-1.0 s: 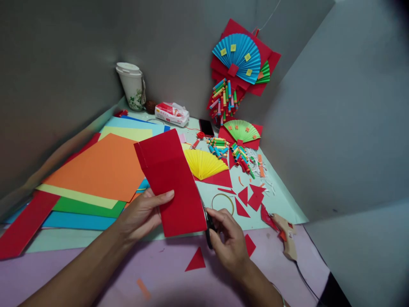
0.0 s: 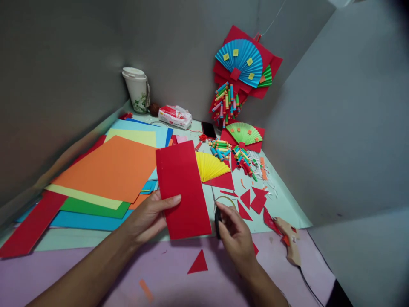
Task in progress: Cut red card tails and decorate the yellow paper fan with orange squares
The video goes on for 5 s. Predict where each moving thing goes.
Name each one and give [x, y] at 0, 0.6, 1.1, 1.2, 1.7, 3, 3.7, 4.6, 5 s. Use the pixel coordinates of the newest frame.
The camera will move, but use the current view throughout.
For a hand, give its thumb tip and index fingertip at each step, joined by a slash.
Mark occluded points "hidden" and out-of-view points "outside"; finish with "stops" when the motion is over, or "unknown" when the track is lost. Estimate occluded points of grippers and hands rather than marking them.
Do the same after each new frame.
red card sheet: [183, 189] [190, 203] [189, 183] [180, 175] [159, 163] [147, 158] [155, 164] stops
black-handled scissors: [217, 214] [227, 201] [231, 202] [227, 210] [187, 239] [188, 242] [191, 237] stops
left hand: [186, 196]/[188, 183] [188, 195]/[194, 194] [187, 196]/[192, 183] [178, 189]/[184, 173] [163, 176]/[169, 164] [165, 178]/[167, 199] [173, 182]/[176, 200] stops
right hand: [218, 223]/[215, 204] [220, 217]/[223, 196] [227, 215]/[227, 195] [233, 220]/[224, 201] [194, 249]/[185, 230] [186, 258]/[184, 234] [188, 249]/[186, 230] [187, 246]/[186, 227] [187, 245]/[186, 224]

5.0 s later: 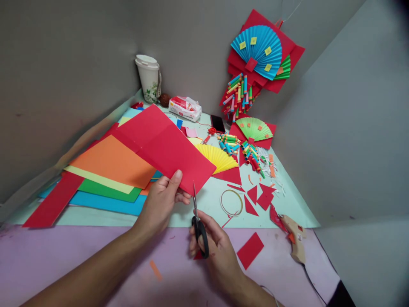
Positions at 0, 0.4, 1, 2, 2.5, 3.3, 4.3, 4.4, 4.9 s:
red card sheet: [165, 150] [164, 150] [164, 150] [165, 151] [165, 151] [167, 152] [163, 150] [165, 153] [184, 161]
black-handled scissors: [197, 222] [198, 222] [198, 221] [199, 221] [199, 219] [200, 220] [195, 225] [192, 231] [230, 235]
left hand: [185, 170]/[188, 186] [185, 171]/[188, 186] [185, 170]/[188, 187] [187, 172]/[190, 189] [188, 173]/[191, 189] [189, 175]/[192, 190] [179, 167]/[180, 175] [176, 166]/[175, 169] [182, 175]/[183, 171]
right hand: [195, 231]/[194, 212] [195, 229]/[193, 215] [194, 230]/[194, 216] [194, 227]/[193, 215] [196, 227]/[194, 216] [195, 227]/[195, 215] [191, 233]/[189, 221] [194, 244]/[189, 230] [236, 247]/[223, 230]

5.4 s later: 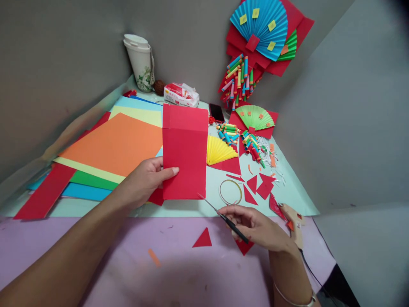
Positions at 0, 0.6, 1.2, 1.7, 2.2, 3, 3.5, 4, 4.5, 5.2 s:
red card sheet: [185, 153] [185, 151] [184, 151] [184, 150] [184, 150] [184, 151] [187, 154] [186, 154] [189, 156] [191, 158]
left hand: [183, 169]/[184, 163] [184, 168]/[186, 162] [183, 168]/[186, 162] [184, 168]/[185, 161] [184, 168]/[186, 161] [184, 167]/[186, 161] [186, 169]/[189, 162] [185, 169]/[188, 163] [185, 171]/[190, 164] [188, 172]/[192, 166]
right hand: [229, 231]/[218, 215] [228, 229]/[216, 213] [228, 228]/[215, 212] [227, 229]/[215, 211] [226, 229]/[215, 211] [226, 224]/[216, 212] [222, 226]/[214, 212] [223, 221]/[214, 212] stops

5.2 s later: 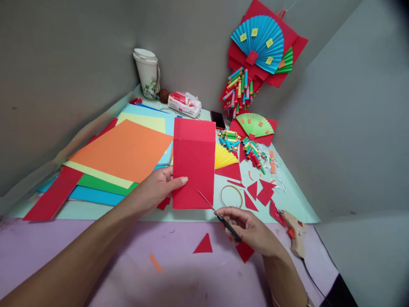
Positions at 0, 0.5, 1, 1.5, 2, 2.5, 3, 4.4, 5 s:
red card sheet: [194, 164] [194, 164] [186, 154] [169, 145] [162, 146] [161, 147] [164, 151] [166, 153] [165, 144]
black-handled scissors: [220, 218] [220, 217] [222, 217] [212, 222] [198, 221] [193, 228] [195, 221] [193, 221] [197, 234]
left hand: [192, 177]/[195, 171] [193, 177]/[196, 171] [186, 169]/[188, 165] [179, 165]/[179, 166] [183, 163]/[180, 165] [181, 167]/[178, 172] [188, 173]/[182, 175] [189, 175]/[185, 176] [174, 162]/[172, 162]
right hand: [223, 228]/[214, 215] [224, 226]/[215, 215] [224, 227]/[216, 216] [212, 233]/[205, 218] [197, 231]/[192, 219] [184, 239]/[185, 220] [188, 227]/[189, 215] [186, 224]/[189, 215] [192, 252]/[190, 233]

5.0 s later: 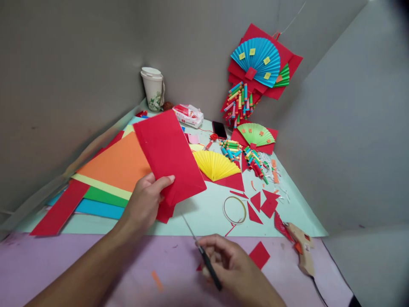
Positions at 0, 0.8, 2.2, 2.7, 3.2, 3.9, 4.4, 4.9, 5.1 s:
red card sheet: [171, 158] [194, 169] [198, 172] [198, 171] [194, 168] [159, 156] [160, 164] [160, 163] [164, 167]
black-handled scissors: [201, 250] [227, 236] [222, 234] [222, 234] [221, 233] [204, 230] [195, 232] [191, 237] [193, 234]
left hand: [179, 176]/[177, 175] [187, 183]/[186, 172] [192, 185]/[193, 177] [191, 186]/[192, 176] [188, 184]/[188, 172] [184, 178]/[181, 173] [185, 177]/[183, 182] [184, 177]/[181, 185] [185, 178]/[182, 188]
right hand: [197, 270]/[195, 249] [235, 246]/[219, 235] [224, 246]/[215, 231] [223, 247]/[214, 231] [223, 250]/[214, 231] [202, 240]/[199, 227] [191, 242]/[188, 230] [187, 243]/[185, 231] [188, 242]/[185, 230]

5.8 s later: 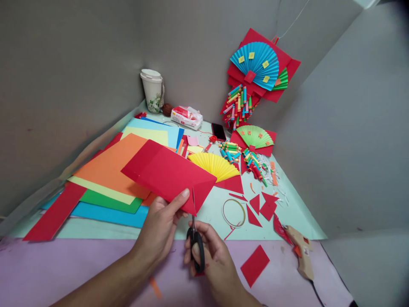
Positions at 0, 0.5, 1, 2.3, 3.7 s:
red card sheet: [169, 175] [169, 176] [171, 177] [150, 163] [217, 191]
black-handled scissors: [194, 234] [193, 234] [194, 235] [193, 243] hidden
left hand: [193, 191]/[187, 198] [191, 188]/[186, 194] [193, 189]/[188, 198] [174, 178]/[168, 175] [212, 219]/[207, 205]
right hand: [191, 240]/[188, 227] [190, 240]/[188, 227] [189, 241]/[188, 227] [196, 252]/[194, 231] [219, 202]/[214, 199]

